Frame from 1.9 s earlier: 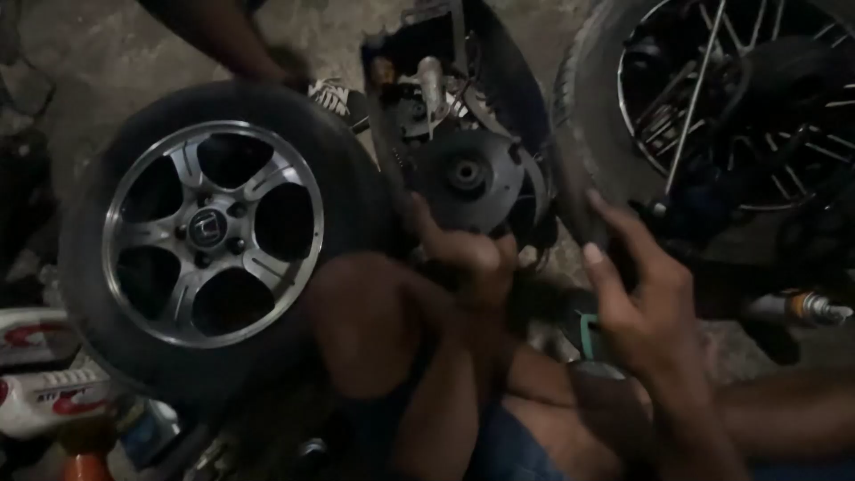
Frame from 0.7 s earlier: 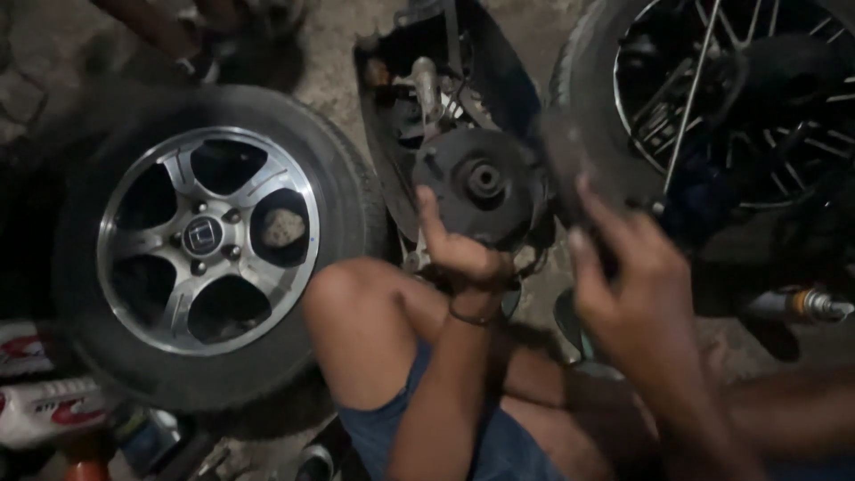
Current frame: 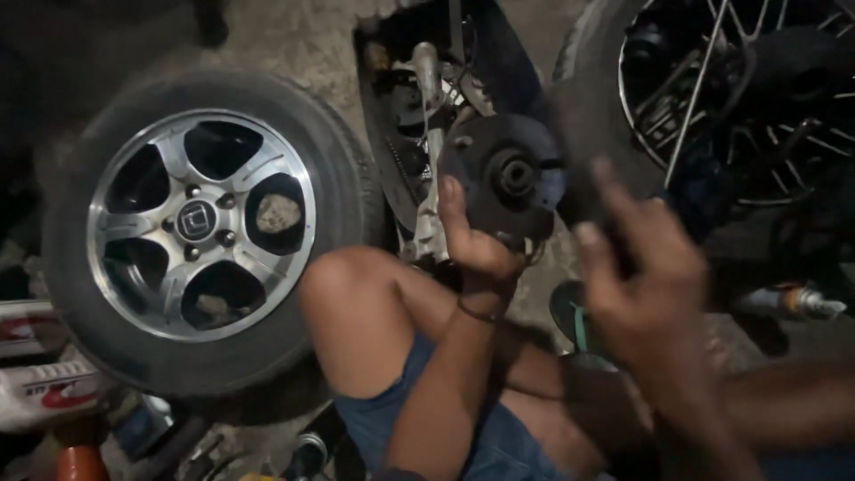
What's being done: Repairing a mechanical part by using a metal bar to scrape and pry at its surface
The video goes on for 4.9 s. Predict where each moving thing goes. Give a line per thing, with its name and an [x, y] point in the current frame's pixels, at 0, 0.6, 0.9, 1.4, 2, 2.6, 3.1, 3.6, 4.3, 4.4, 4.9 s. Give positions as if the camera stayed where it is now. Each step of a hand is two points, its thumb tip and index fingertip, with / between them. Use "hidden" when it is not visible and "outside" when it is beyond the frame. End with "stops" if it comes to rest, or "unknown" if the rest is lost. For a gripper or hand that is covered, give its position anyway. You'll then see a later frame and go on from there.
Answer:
round black metal strut mount: [505, 176] [481, 167] [478, 164] [527, 202] [526, 200] [543, 212] [540, 216] [556, 178] [559, 187] [555, 184] [561, 189]
flat dark metal bar: [588, 187] [548, 187] [590, 225] [602, 206] [606, 216] [625, 213] [641, 214] [630, 208] [618, 194] [641, 176] [625, 212]
left hand: [447, 186]/[469, 143] [429, 177]/[450, 136] [419, 180]/[441, 147] [468, 163]/[502, 146] [471, 177]/[499, 149] [495, 186]/[531, 160] [497, 187]/[531, 166] [546, 194]/[550, 152] [561, 204]/[553, 170] [557, 205]/[552, 168] [572, 206]/[562, 170]
right hand: [588, 240]/[597, 166] [557, 244]/[557, 183] [606, 281]/[602, 222] [641, 253]/[618, 202] [643, 256]/[620, 212] [656, 236]/[639, 194] [674, 249]/[657, 209] [634, 268]/[636, 196] [622, 237]/[628, 178] [643, 250]/[653, 183] [625, 264]/[630, 208]

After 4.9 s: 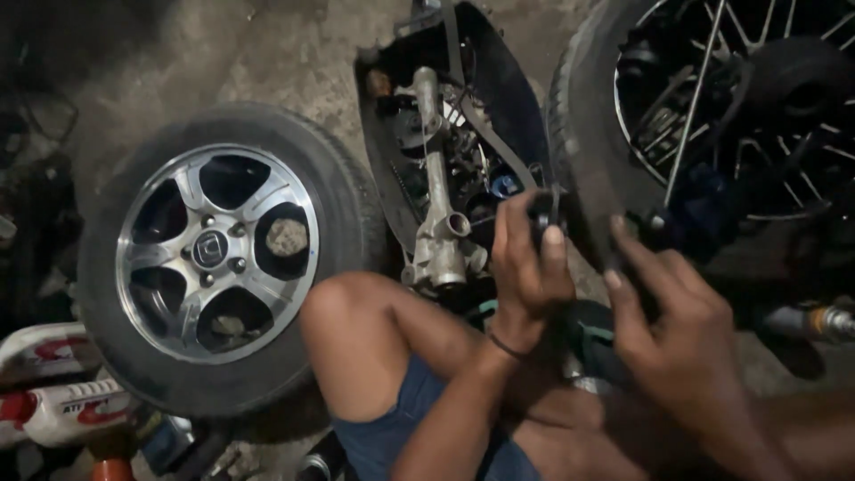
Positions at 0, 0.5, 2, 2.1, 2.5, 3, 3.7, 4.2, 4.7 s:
round black metal strut mount: [545, 214] [526, 211] [535, 200] [533, 204] [538, 220] [558, 224] [572, 221] stops
flat dark metal bar: [612, 234] [580, 240] [629, 207] [598, 201] [597, 239] [613, 220] [625, 208] [660, 180] [643, 238]
left hand: [554, 231]/[547, 194] [526, 224]/[525, 187] [523, 222]/[512, 181] [524, 223]/[518, 184] [544, 237]/[538, 192] [574, 240]/[558, 196] [588, 234]/[572, 191] stops
right hand: [615, 287]/[617, 230] [604, 308]/[593, 247] [652, 262]/[644, 204] [610, 263]/[604, 204] [617, 314]/[616, 239] [619, 283]/[628, 216] [637, 270]/[645, 209] [662, 247]/[679, 182] [651, 313]/[659, 243]

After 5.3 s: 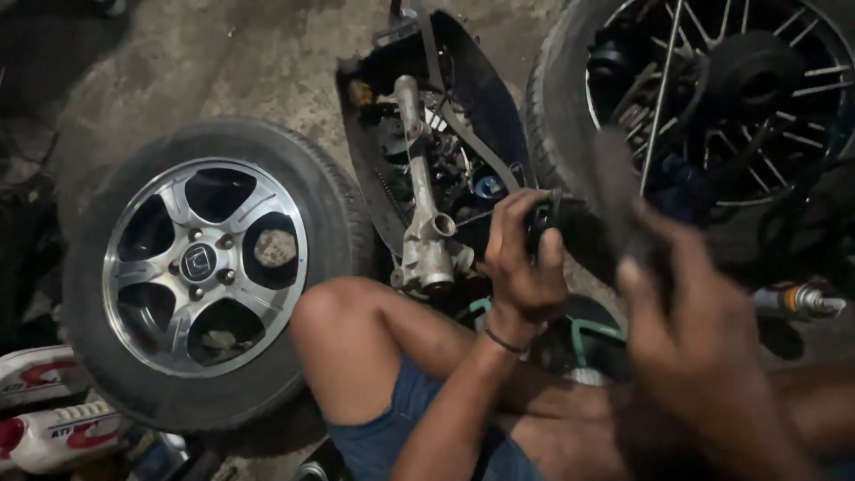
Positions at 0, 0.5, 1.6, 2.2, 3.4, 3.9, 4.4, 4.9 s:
round black metal strut mount: [544, 218] [543, 222] [533, 217] [546, 252] [565, 257] [568, 254] [572, 249] [569, 229]
flat dark metal bar: [624, 207] [591, 207] [578, 217] [570, 213] [628, 206] [630, 221] [659, 202] [623, 213]
left hand: [557, 230]/[545, 195] [555, 235]/[549, 200] [525, 223]/[534, 199] [482, 207]/[509, 192] [510, 213]/[539, 207] [524, 196]/[549, 205] [525, 191]/[544, 199] [537, 181]/[545, 193]
right hand: [635, 280]/[648, 212] [601, 275]/[611, 213] [593, 282]/[590, 220] [626, 263]/[590, 205] [662, 235]/[662, 207] [654, 234]/[657, 222] [680, 215]/[683, 194] [664, 240]/[634, 212]

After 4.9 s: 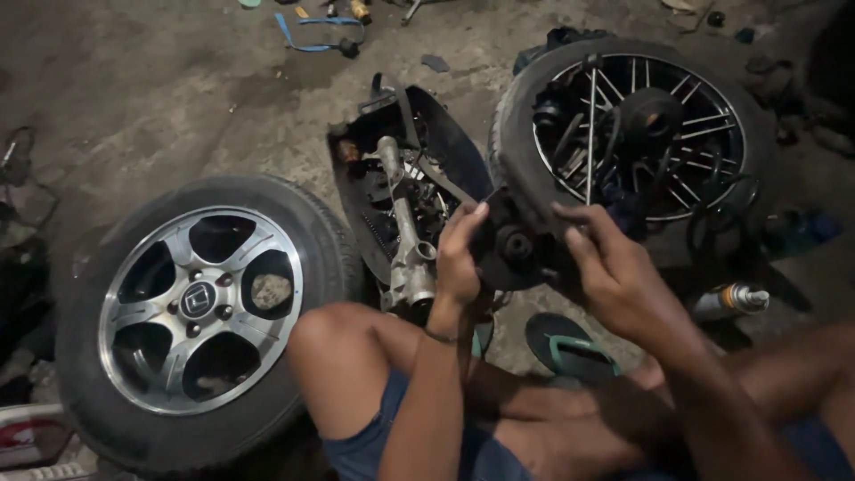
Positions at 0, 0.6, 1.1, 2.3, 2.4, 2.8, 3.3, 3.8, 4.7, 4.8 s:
round black metal strut mount: [512, 244] [513, 220] [501, 212] [484, 219] [487, 225] [482, 222] [491, 225] [462, 211] [466, 211] [477, 211]
flat dark metal bar: [545, 220] [560, 178] [547, 192] [496, 216] [501, 204] [515, 201] [545, 214] [520, 192] [494, 198] [498, 165]
left hand: [482, 207]/[490, 216] [482, 186]/[502, 195] [467, 195]/[479, 171] [464, 200]/[472, 183] [454, 203]/[477, 189] [432, 199]/[469, 199] [426, 199]/[462, 199] [395, 196]/[441, 192] [428, 202]/[448, 206] [437, 194]/[455, 208]
right hand: [576, 237]/[554, 219] [580, 218]/[567, 199] [545, 230]/[542, 204] [516, 264]/[509, 225] [514, 242]/[509, 202] [523, 239]/[519, 198] [530, 226]/[536, 203] [542, 258]/[543, 211] [503, 250]/[502, 209] [499, 195]/[499, 167]

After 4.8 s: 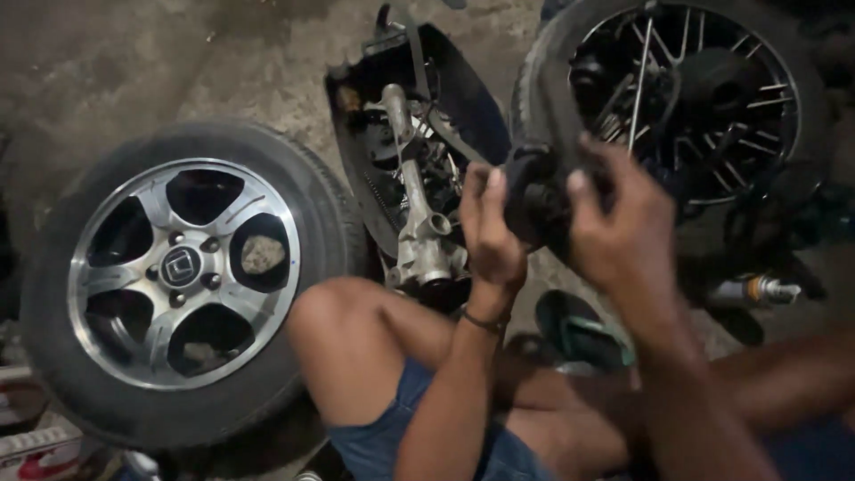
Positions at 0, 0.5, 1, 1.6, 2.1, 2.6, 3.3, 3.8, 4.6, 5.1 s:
round black metal strut mount: [537, 196] [497, 204] [508, 207] [496, 209] [481, 211] [461, 216] [452, 218] [460, 212] [465, 210] [457, 212]
flat dark metal bar: [574, 144] [528, 209] [523, 198] [518, 239] [509, 207] [481, 223] [472, 226] [457, 241] [473, 247] [468, 246]
left hand: [492, 173]/[511, 190] [435, 179]/[473, 178] [443, 186]/[485, 187] [435, 192]/[478, 190] [408, 187]/[449, 186] [387, 192]/[431, 195] [381, 206]/[425, 186] [371, 187]/[404, 185] [403, 202]/[431, 187] [404, 196]/[455, 175]
right hand: [572, 181]/[576, 147] [555, 271]/[548, 220] [546, 256]/[539, 208] [551, 289]/[537, 251] [532, 260]/[527, 226] [501, 266]/[490, 235] [507, 275]/[491, 232] [482, 279]/[468, 250] [502, 297]/[484, 254] [505, 294]/[485, 247]

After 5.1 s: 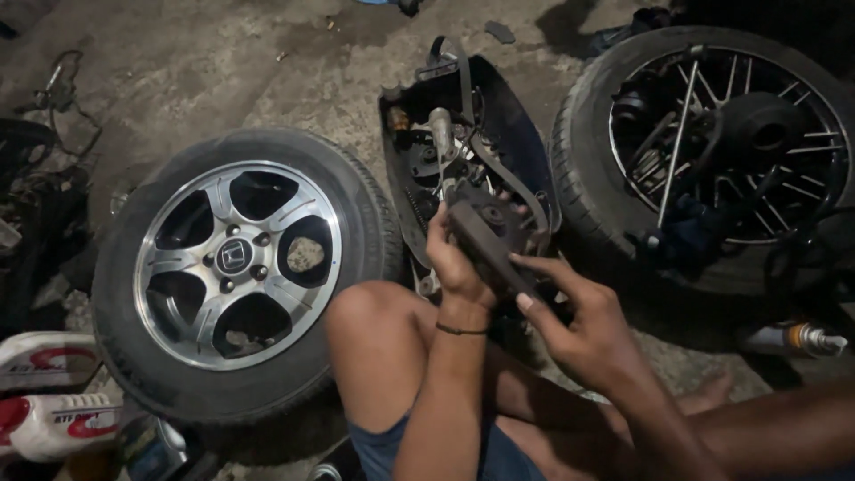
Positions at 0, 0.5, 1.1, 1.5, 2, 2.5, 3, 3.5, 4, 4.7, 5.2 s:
round black metal strut mount: [489, 224] [476, 234] [464, 214] [471, 216] [469, 214] [470, 221] [471, 227] [471, 221] [469, 221] [469, 210] [479, 221]
flat dark metal bar: [497, 257] [527, 257] [518, 219] [525, 225] [503, 232] [507, 239] [530, 254] [565, 297] [551, 276] [547, 249] [529, 254]
left hand: [439, 206]/[490, 190] [431, 196]/[433, 173] [430, 194]/[436, 171] [433, 199]/[434, 179] [447, 205]/[439, 181] [430, 191]/[423, 184] [424, 197]/[420, 185] [432, 207]/[427, 176] [438, 210]/[432, 175] [491, 218]/[452, 178] [513, 236]/[478, 186]
right hand: [530, 306]/[514, 259] [558, 310]/[545, 261] [538, 282]/[534, 229] [545, 285]/[546, 236] [521, 271]/[520, 245] [528, 271]/[518, 243] [543, 282]/[544, 257] [587, 286]/[557, 273] [564, 265]/[538, 248] [567, 301]/[564, 254] [548, 288]/[534, 246]

